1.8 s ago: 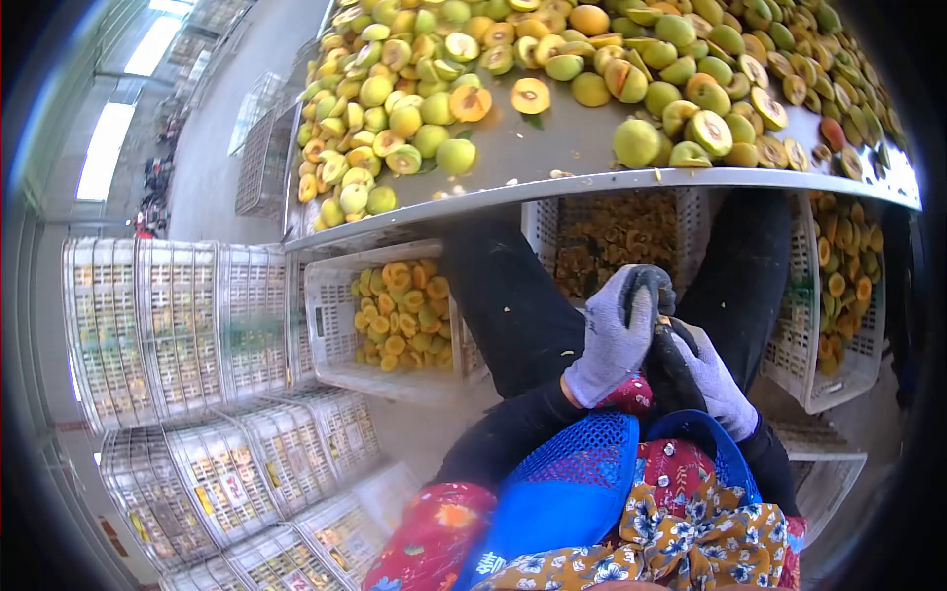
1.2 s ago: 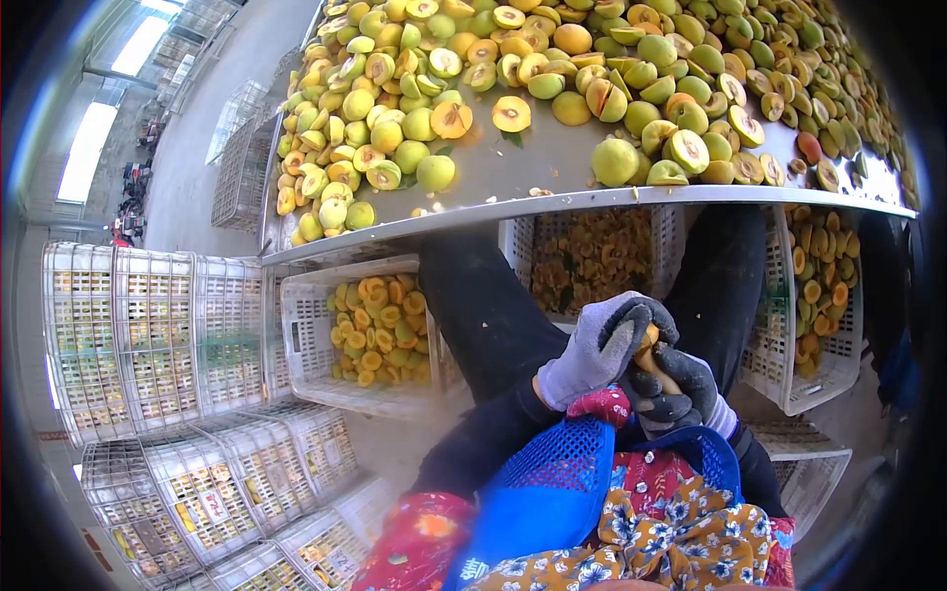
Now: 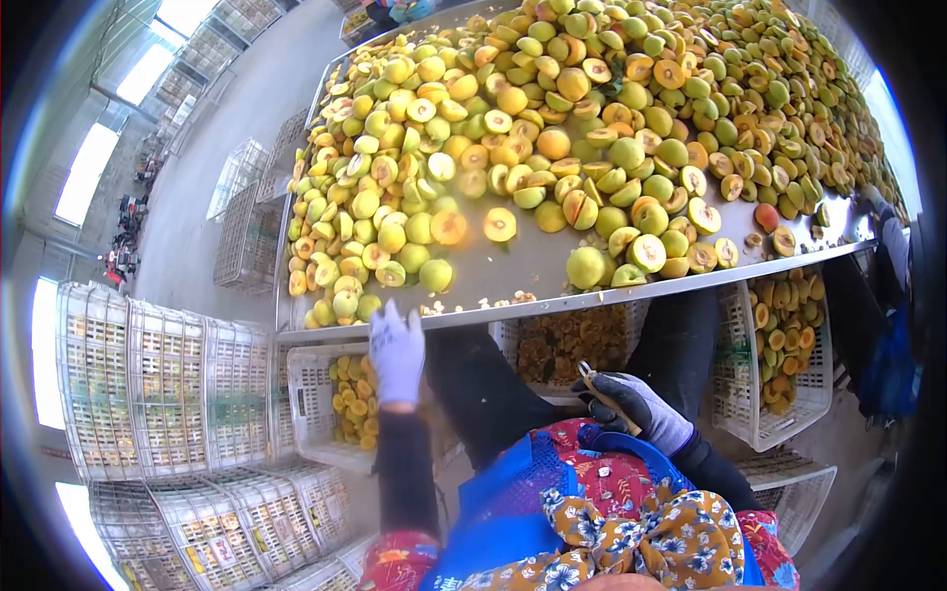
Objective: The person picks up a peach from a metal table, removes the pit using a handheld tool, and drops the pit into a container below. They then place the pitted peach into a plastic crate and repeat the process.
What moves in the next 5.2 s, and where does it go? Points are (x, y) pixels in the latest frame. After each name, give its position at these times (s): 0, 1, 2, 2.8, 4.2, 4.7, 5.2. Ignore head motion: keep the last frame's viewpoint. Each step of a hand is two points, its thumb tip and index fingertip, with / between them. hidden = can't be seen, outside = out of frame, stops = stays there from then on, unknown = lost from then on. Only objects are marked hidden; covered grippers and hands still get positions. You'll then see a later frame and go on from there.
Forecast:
wooden-handled pitting tool: (607, 397) (577, 363) (600, 399) (597, 379) (593, 333) (604, 363) (615, 372)
pale yellow peach half: hidden (568, 342) (579, 365) (573, 364) hidden hidden hidden
yellow peach half: (499, 225) (499, 225) (499, 225) (499, 225) (569, 312) (583, 333) (589, 334)
left hand: (418, 311)/(393, 301) (544, 325)/(564, 312) (581, 346)/(586, 347) (587, 367)/(582, 346) (545, 276)/(569, 290) (565, 317)/(572, 310) (570, 321)/(586, 317)
right hand: (601, 377)/(584, 396) (571, 390)/(577, 373) (594, 366)/(589, 395) (595, 368)/(589, 397) (596, 354)/(609, 343) (594, 367)/(588, 377) (611, 346)/(604, 379)

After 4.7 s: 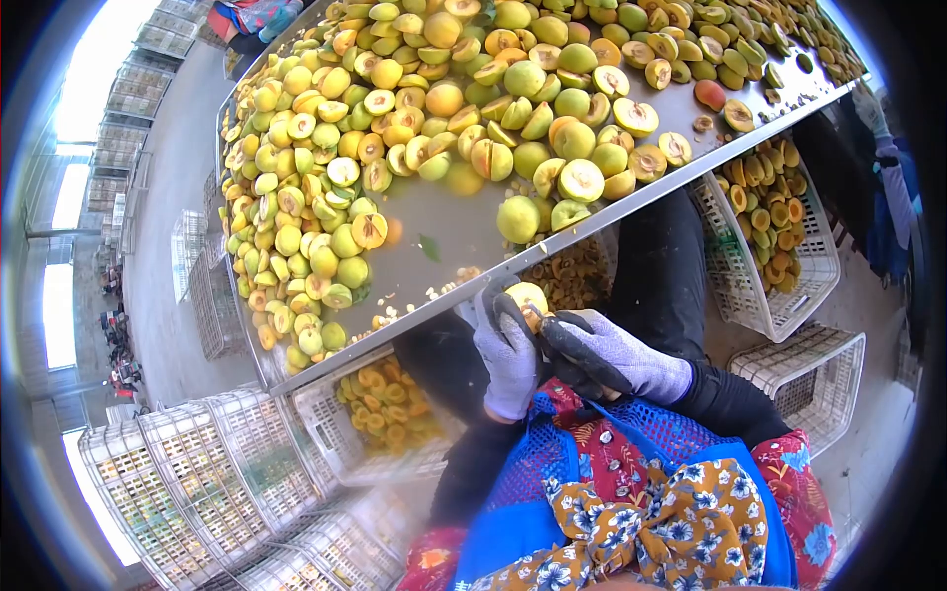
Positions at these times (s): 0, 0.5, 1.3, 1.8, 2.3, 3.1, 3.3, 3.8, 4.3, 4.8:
wooden-handled pitting tool: (559, 331) (571, 343) (579, 339) (589, 338) (545, 311) (578, 339) (597, 332) (598, 321) (599, 296) (569, 297)
orange-yellow peach half: (370, 229) (370, 229) (370, 229) (397, 249) (514, 295) (551, 303) (529, 303) (433, 351) hidden hidden
large green peach half: (518, 219) (518, 219) (518, 219) (518, 219) (518, 219) (518, 219) (518, 219) (518, 219) (521, 210) (539, 291)
left hand: (499, 296)/(508, 282) (504, 299)/(526, 284) (359, 324)/(340, 312) (387, 250)/(371, 238) (493, 286)/(506, 272) (507, 294)/(547, 277) (486, 293)/(525, 277) (438, 350)/(427, 342) (533, 217)/(504, 191) (508, 267)/(531, 260)
right hand: (548, 341)/(548, 351) (558, 315)/(561, 355) (567, 315)/(556, 337) (574, 318)/(575, 341) (547, 340)/(563, 318) (573, 314)/(573, 350) (590, 303)/(582, 345) (582, 299)/(584, 332) (598, 301)/(598, 320) (571, 319)/(584, 305)

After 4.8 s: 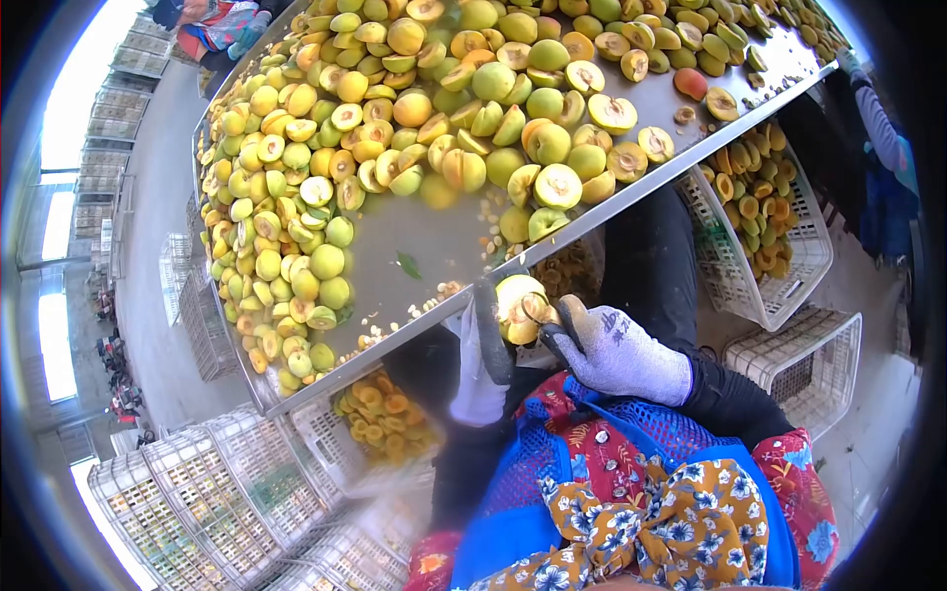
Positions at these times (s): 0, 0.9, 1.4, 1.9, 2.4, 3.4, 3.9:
wooden-handled pitting tool: (549, 315) (575, 363) (562, 338) (560, 340) (577, 320) (559, 346) (580, 380)
large green peach half: (519, 307) (538, 330) (542, 325) (526, 320) (531, 325) (535, 332) (542, 333)
left hand: (483, 289)/(508, 276) (520, 306)/(527, 303) (527, 316)/(526, 304) (521, 321)/(525, 294) (504, 317)/(523, 291) (503, 321)/(529, 303) (514, 324)/(536, 307)
right hand: (552, 338)/(565, 321) (553, 342)/(564, 375) (554, 347)/(567, 357) (564, 355)/(574, 347) (560, 340)/(570, 326) (550, 369)/(567, 352) (562, 346)/(563, 385)

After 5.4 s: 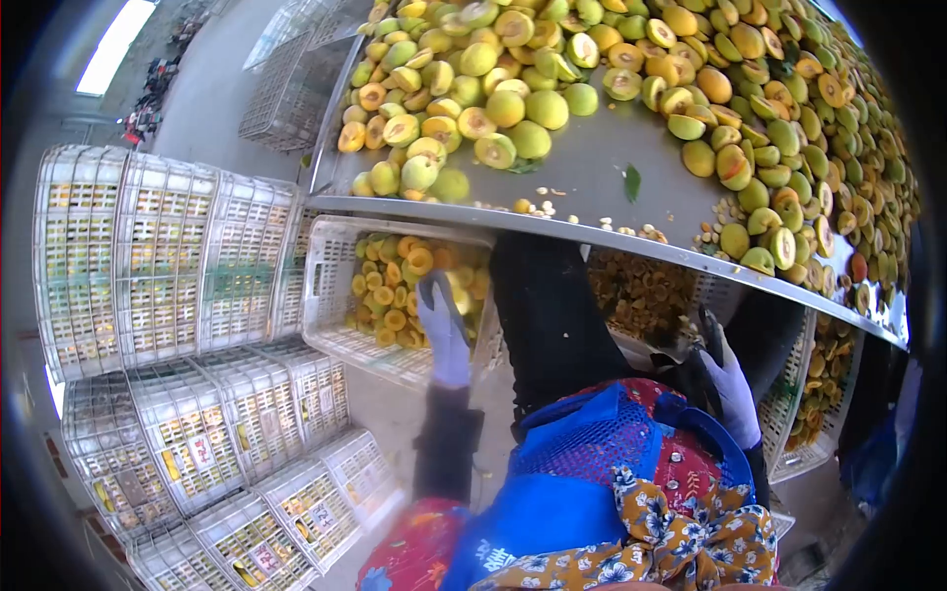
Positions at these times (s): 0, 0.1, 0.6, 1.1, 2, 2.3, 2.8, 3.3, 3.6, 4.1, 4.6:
wooden-handled pitting tool: (695, 337) (687, 334) (682, 343) (695, 342) (821, 179) (802, 174) (824, 64) (785, 99) (778, 141) (789, 309) (740, 362)
large orange peach half: hidden hidden hidden hidden hidden hidden hidden hidden hidden (756, 287) (689, 339)
bunch of peach halves: hidden hidden hidden hidden (734, 121) (731, 156) (765, 106) (727, 148) (716, 158) (726, 163) (726, 163)
left hand: (451, 282)/(439, 272) (420, 282)/(408, 279) (461, 277)/(446, 262) (462, 322)/(453, 314) (615, 76)/(590, 56) (705, 160)/(682, 137) (771, 68)/(759, 30) (710, 112)/(711, 85) (725, 100)/(711, 55) (753, 269)/(749, 232) (679, 339)/(683, 301)
right hand: (699, 349)/(697, 324) (697, 349)/(699, 321) (680, 352)/(686, 332) (691, 363)/(704, 325) (817, 182)/(817, 181) (805, 194)/(797, 162) (821, 68)/(821, 54) (784, 107)/(779, 102) (780, 163)/(775, 141) (779, 329)/(788, 303) (721, 374)/(732, 370)

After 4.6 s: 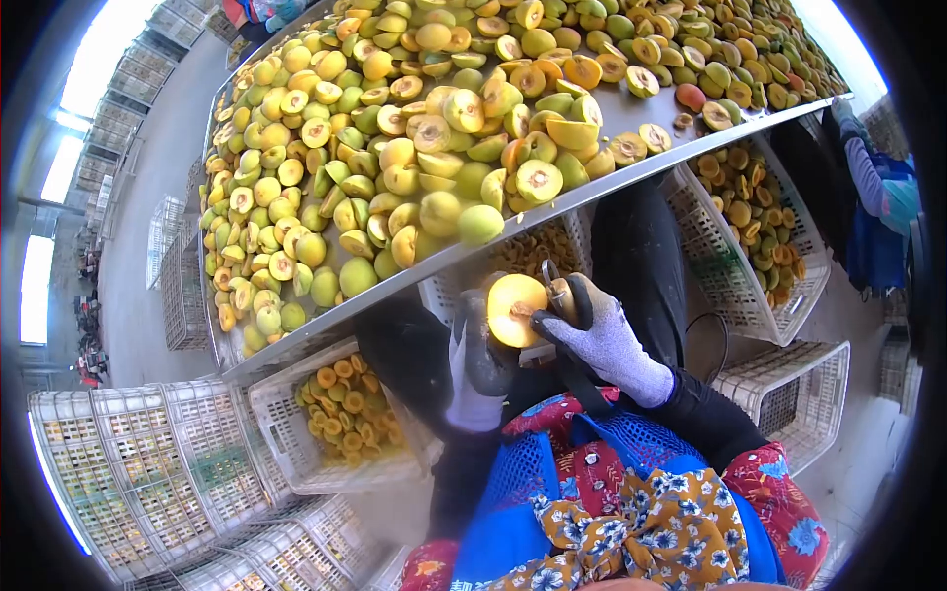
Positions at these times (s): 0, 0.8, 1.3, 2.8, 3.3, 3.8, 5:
wooden-handled pitting tool: (559, 294) (552, 338) (559, 337) (601, 353) (603, 332) (573, 330) (553, 345)
large orange peach half: (516, 310) (529, 329) (530, 315) (572, 321) (523, 313) hidden hidden
green peach half: (479, 225) (479, 225) (479, 225) (479, 225) (479, 225) (479, 225) (531, 325)
left hand: (504, 318)/(484, 284) (508, 310)/(527, 295) (525, 302)/(523, 292) (553, 293)/(573, 295) (493, 299)/(510, 292) (467, 249)/(446, 216) (504, 310)/(524, 303)
right hand: (538, 321)/(562, 306) (561, 363)/(572, 342) (554, 352)/(554, 350) (586, 328)/(588, 356) (595, 301)/(592, 332) (565, 302)/(545, 330) (553, 369)/(560, 355)

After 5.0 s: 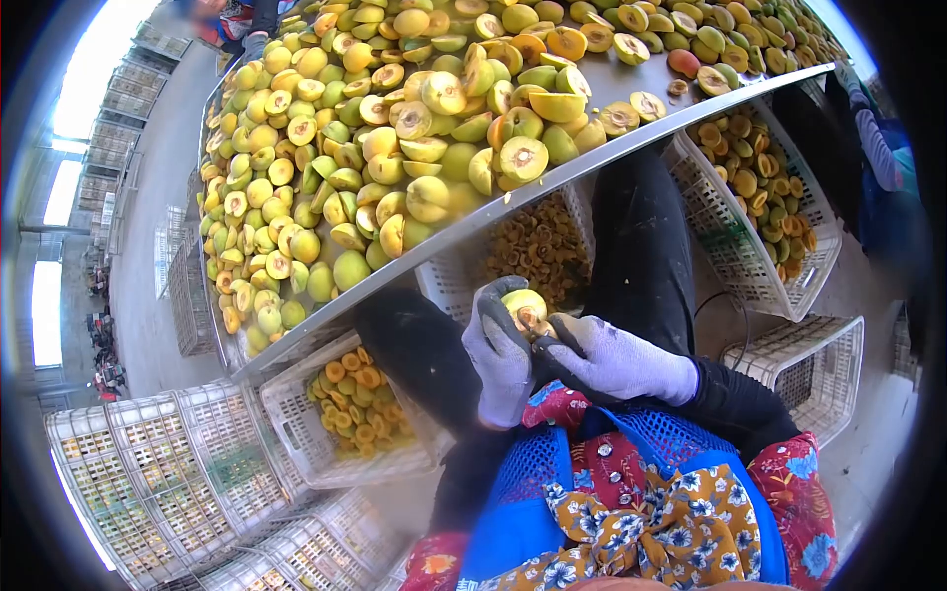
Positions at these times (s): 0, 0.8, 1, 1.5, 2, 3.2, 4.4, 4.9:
wooden-handled pitting tool: (545, 331) (566, 334) (560, 322) (566, 316) (566, 324) (577, 321) (571, 320) (602, 363)
green peach half: (524, 310) (540, 312) (538, 304) (529, 299) (539, 310) (561, 308) (545, 306) (553, 301)
left hand: (490, 297)/(514, 288) (526, 301)/(528, 289) (507, 287)/(528, 287) (529, 294)/(531, 277) (497, 297)/(532, 277) (546, 283)/(565, 280) (519, 288)/(533, 280) (538, 303)/(549, 272)
right hand: (545, 356)/(553, 341) (554, 342)/(555, 361) (547, 332)/(556, 342) (565, 337)/(584, 319) (562, 346)/(577, 328) (573, 342)/(586, 331) (566, 340)/(580, 333) (580, 318)/(572, 360)

